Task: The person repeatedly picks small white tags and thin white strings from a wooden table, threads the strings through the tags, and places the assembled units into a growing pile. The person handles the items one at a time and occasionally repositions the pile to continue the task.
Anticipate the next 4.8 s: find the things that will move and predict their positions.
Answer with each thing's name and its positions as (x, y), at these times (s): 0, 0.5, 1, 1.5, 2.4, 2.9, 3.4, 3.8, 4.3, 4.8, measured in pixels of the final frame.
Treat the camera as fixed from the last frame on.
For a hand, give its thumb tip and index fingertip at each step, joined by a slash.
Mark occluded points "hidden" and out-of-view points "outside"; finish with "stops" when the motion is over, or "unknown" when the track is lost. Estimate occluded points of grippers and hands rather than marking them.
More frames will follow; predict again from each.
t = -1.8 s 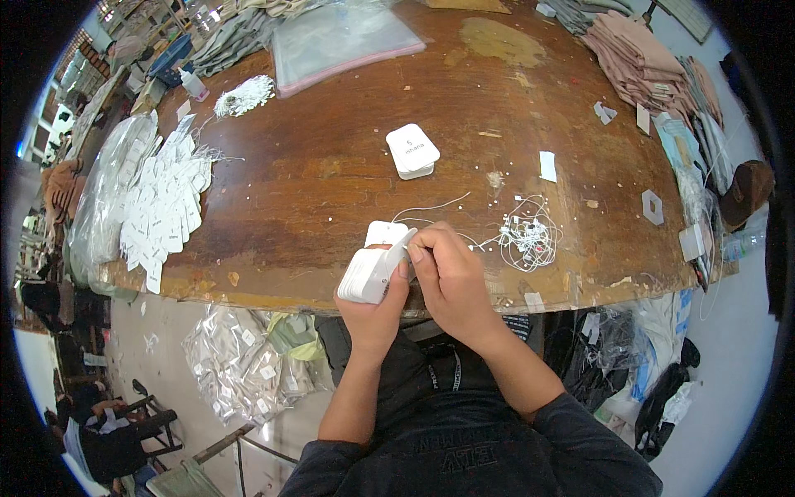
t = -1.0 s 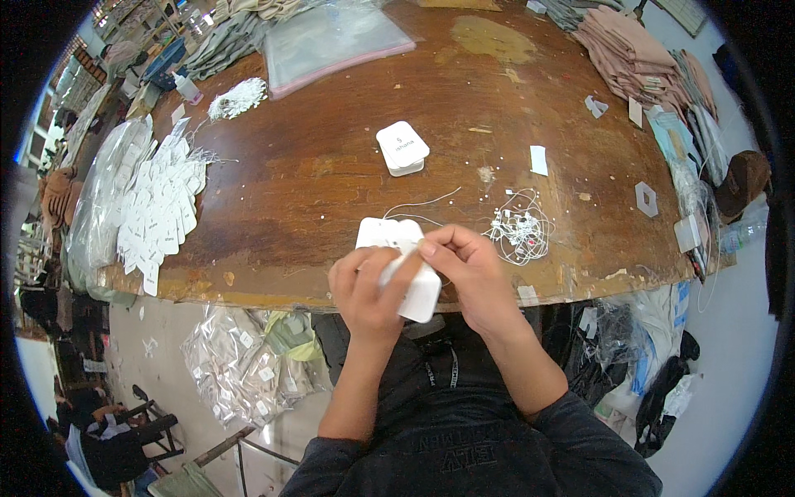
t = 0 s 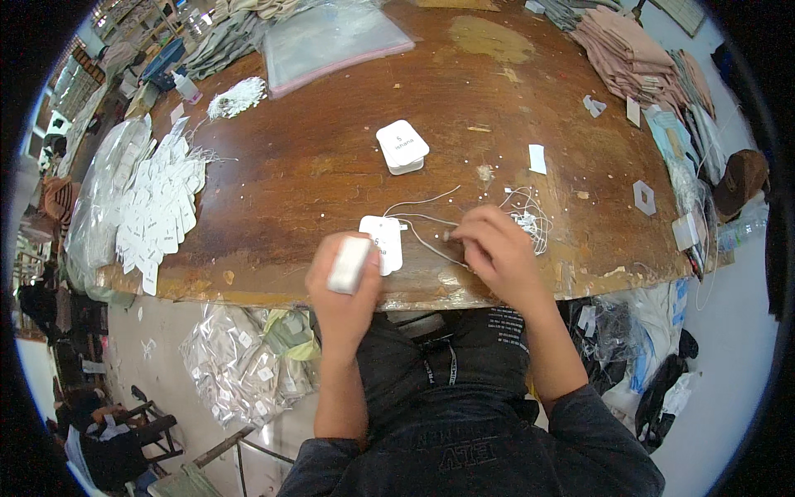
stack of white tags: (349, 265) (438, 279) (461, 288) (367, 259) (362, 264) (367, 274) (391, 263) (379, 284) (318, 248) (421, 267)
white tag: hidden hidden hidden hidden (402, 251) (399, 256) (417, 291) (403, 251) (371, 222) (371, 222)
thin white string: hidden (461, 246) (470, 237) (447, 230) (423, 235) (419, 235) (430, 245) (460, 216) (438, 234) (438, 234)
left hand: (374, 252)/(365, 242) (462, 284)/(463, 260) (485, 302)/(487, 274) (401, 260)/(395, 243) (400, 256)/(388, 235) (407, 260)/(394, 248) (418, 268)/(417, 246) (399, 264)/(392, 255) (348, 230)/(331, 223) (451, 277)/(449, 253)
right hand: (467, 244)/(460, 233) (472, 232)/(463, 225) (470, 230)/(467, 221) (487, 232)/(495, 237) (423, 236)/(426, 236) (419, 245)/(425, 244) (430, 240)/(423, 245) (513, 181)/(510, 199) (495, 221)/(492, 209) (461, 253)/(460, 236)

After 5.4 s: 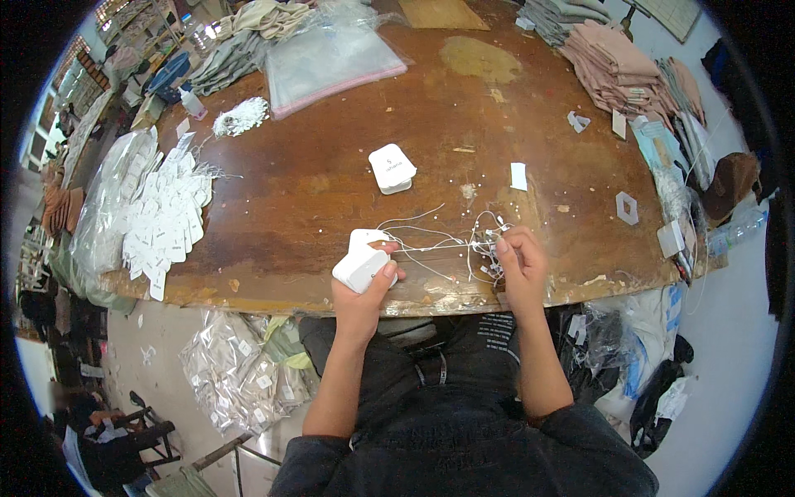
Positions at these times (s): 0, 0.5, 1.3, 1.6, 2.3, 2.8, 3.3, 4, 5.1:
stack of white tags: (360, 268) (368, 268) (350, 262) (351, 256) (351, 267) (352, 271) (367, 289) (401, 315) (394, 280)
white tag: hidden hidden hidden hidden (378, 253) (374, 254) (385, 263) (411, 274) (350, 245)
thin white string: (441, 246) (439, 245) (435, 236) (435, 243) (393, 234) (393, 233) (396, 234) (435, 248) hidden
left hand: (391, 265)/(387, 247) (394, 263)/(390, 246) (382, 257)/(375, 239) (365, 252)/(369, 235) (384, 262)/(374, 251) (384, 262)/(374, 251) (393, 270)/(381, 260) (406, 292)/(407, 274) (417, 285)/(415, 248)
right hand: (497, 241)/(500, 250) (510, 229)/(521, 216) (498, 222)/(489, 237) (506, 224)/(506, 241) (394, 244)/(397, 243) (394, 244)/(398, 243) (400, 244)/(400, 246) (443, 218)/(449, 233) (431, 251)/(416, 243)

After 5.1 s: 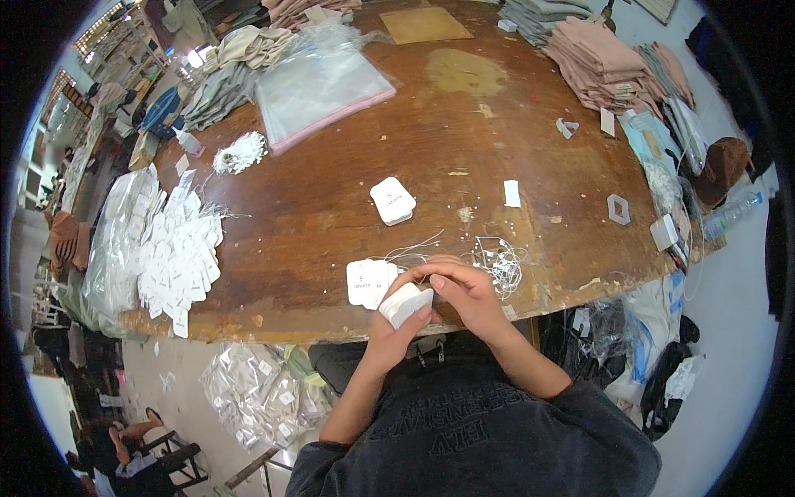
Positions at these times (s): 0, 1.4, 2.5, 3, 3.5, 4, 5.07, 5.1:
stack of white tags: (405, 306) (369, 308) (329, 296) (354, 298) (371, 295) (368, 301) (385, 291) (385, 291)
white tag: hidden hidden hidden hidden (401, 280) (389, 289) (406, 311) (406, 310)
thin white string: (429, 281) (405, 267) (429, 269) (429, 269) hidden hidden hidden hidden
thin white string: hidden hidden hidden (533, 218) (412, 277) (401, 269) (413, 272) (413, 272)
left hand: (425, 309)/(421, 275) (399, 292)/(388, 283) (337, 284)/(334, 275) (370, 293)/(357, 278) (395, 287)/(387, 273) (394, 293)/(385, 277) (396, 298)/(402, 275) (395, 298)/(402, 275)
right hand: (435, 279)/(422, 272) (405, 277)/(409, 276) (495, 244)/(490, 231) (540, 215)/(545, 206) (414, 281)/(416, 284) (405, 280)/(410, 279) (415, 273)/(398, 270) (415, 273)/(397, 271)

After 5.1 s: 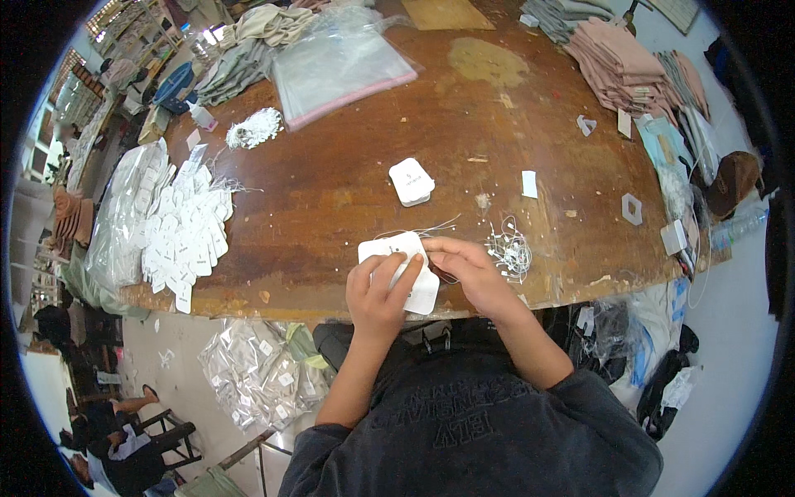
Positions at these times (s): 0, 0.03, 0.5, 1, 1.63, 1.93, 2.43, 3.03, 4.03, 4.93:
stack of white tags: (399, 272) (399, 271) (397, 270) (401, 285) (337, 272) (342, 270) (346, 269) (361, 274) (429, 295) (392, 273)
white tag: (421, 292) (421, 291) (421, 286) (435, 302) (400, 271) (400, 271) (400, 271) (400, 271) (400, 271) hidden
thin white string: (429, 255) (429, 254) (428, 250) (447, 248) (446, 253) (446, 253) (446, 253) (446, 253) hidden hidden
thin white string: hidden hidden hidden hidden hidden (498, 223) (489, 231) (481, 249) (449, 257) (436, 253)
left hand: (409, 280)/(418, 256) (409, 280)/(418, 256) (411, 276)/(417, 251) (419, 285)/(423, 272) (356, 259)/(350, 250) (360, 261)/(351, 251) (357, 263)/(353, 250) (374, 271)/(366, 252) (444, 298)/(450, 268) (409, 271)/(406, 255)
right hand: (432, 255)/(414, 251) (432, 255)/(413, 251) (433, 249)/(416, 243) (457, 229)/(450, 246) (491, 229)/(488, 221) (514, 209)/(509, 200) (493, 227)/(493, 220) (492, 247)/(484, 237) (457, 259)/(451, 248) (440, 253)/(437, 254)

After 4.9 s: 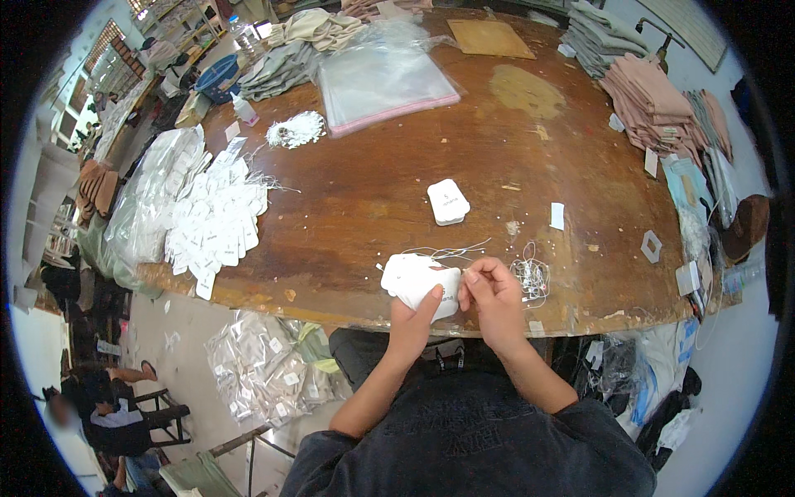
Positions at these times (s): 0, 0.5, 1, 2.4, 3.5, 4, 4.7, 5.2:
stack of white tags: (420, 287) (393, 292) (392, 299) (372, 286) (421, 289) (422, 284) (419, 285) (407, 282)
white tag: (447, 288) (419, 272) (417, 275) (425, 286) hidden hidden hidden hidden
thin white string: (463, 273) (435, 259) (427, 262) (471, 270) hidden hidden hidden hidden
thin white string: hidden hidden hidden hidden (551, 262) (560, 256) (573, 252) (449, 269)
left hand: (437, 288)/(435, 272) (423, 278)/(416, 267) (420, 284)/(412, 274) (394, 277)/(388, 268) (435, 286)/(433, 273) (440, 286)/(439, 273) (438, 284)/(432, 270) (436, 274)/(428, 263)
right hand: (469, 273)/(466, 274) (434, 267)/(437, 266) (427, 269)/(430, 268) (506, 294)/(502, 287) (573, 256)/(572, 254) (557, 255)/(556, 259) (603, 264)/(598, 260) (451, 277)/(454, 273)

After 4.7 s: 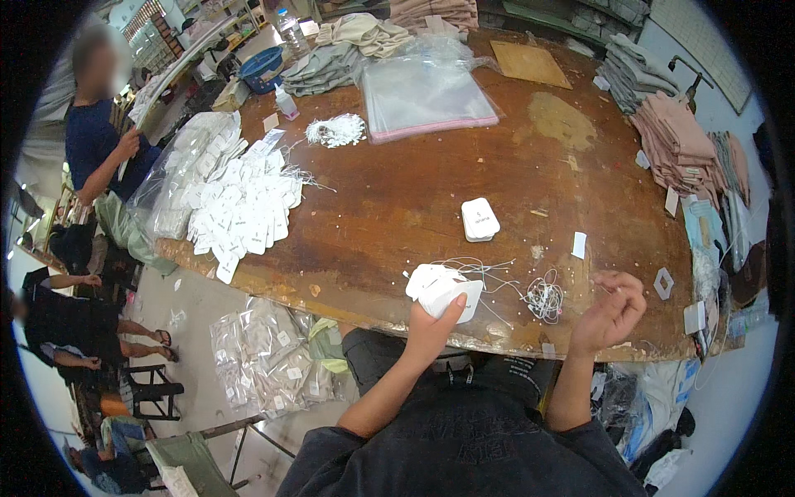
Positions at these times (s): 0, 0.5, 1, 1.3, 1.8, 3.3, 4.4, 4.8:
stack of white tags: (443, 296) (433, 291) (431, 293) (440, 301) (450, 317) (471, 318) (418, 273) (426, 279)
white tag: hidden (470, 280) (467, 281) (469, 284) (479, 292) (454, 260) stops
thin white string: (594, 278) (476, 283) (478, 271) (473, 268) (510, 261) (484, 263) stops
thin white string: hidden hidden hidden hidden hidden hidden (559, 280) (585, 265)
left hand: (462, 296)/(457, 283) (462, 286)/(455, 275) (459, 284)/(453, 273) (463, 292)/(459, 278) (464, 304)/(463, 292) (486, 324)/(483, 320) (432, 271)/(429, 252) (445, 279)/(449, 272)
right hand: (619, 293)/(614, 289) (476, 290)/(479, 287) (475, 279)/(479, 278) (474, 277)/(476, 274) (537, 241)/(536, 253) (523, 289)/(523, 274) (559, 284)/(561, 278) (585, 272)/(590, 265)

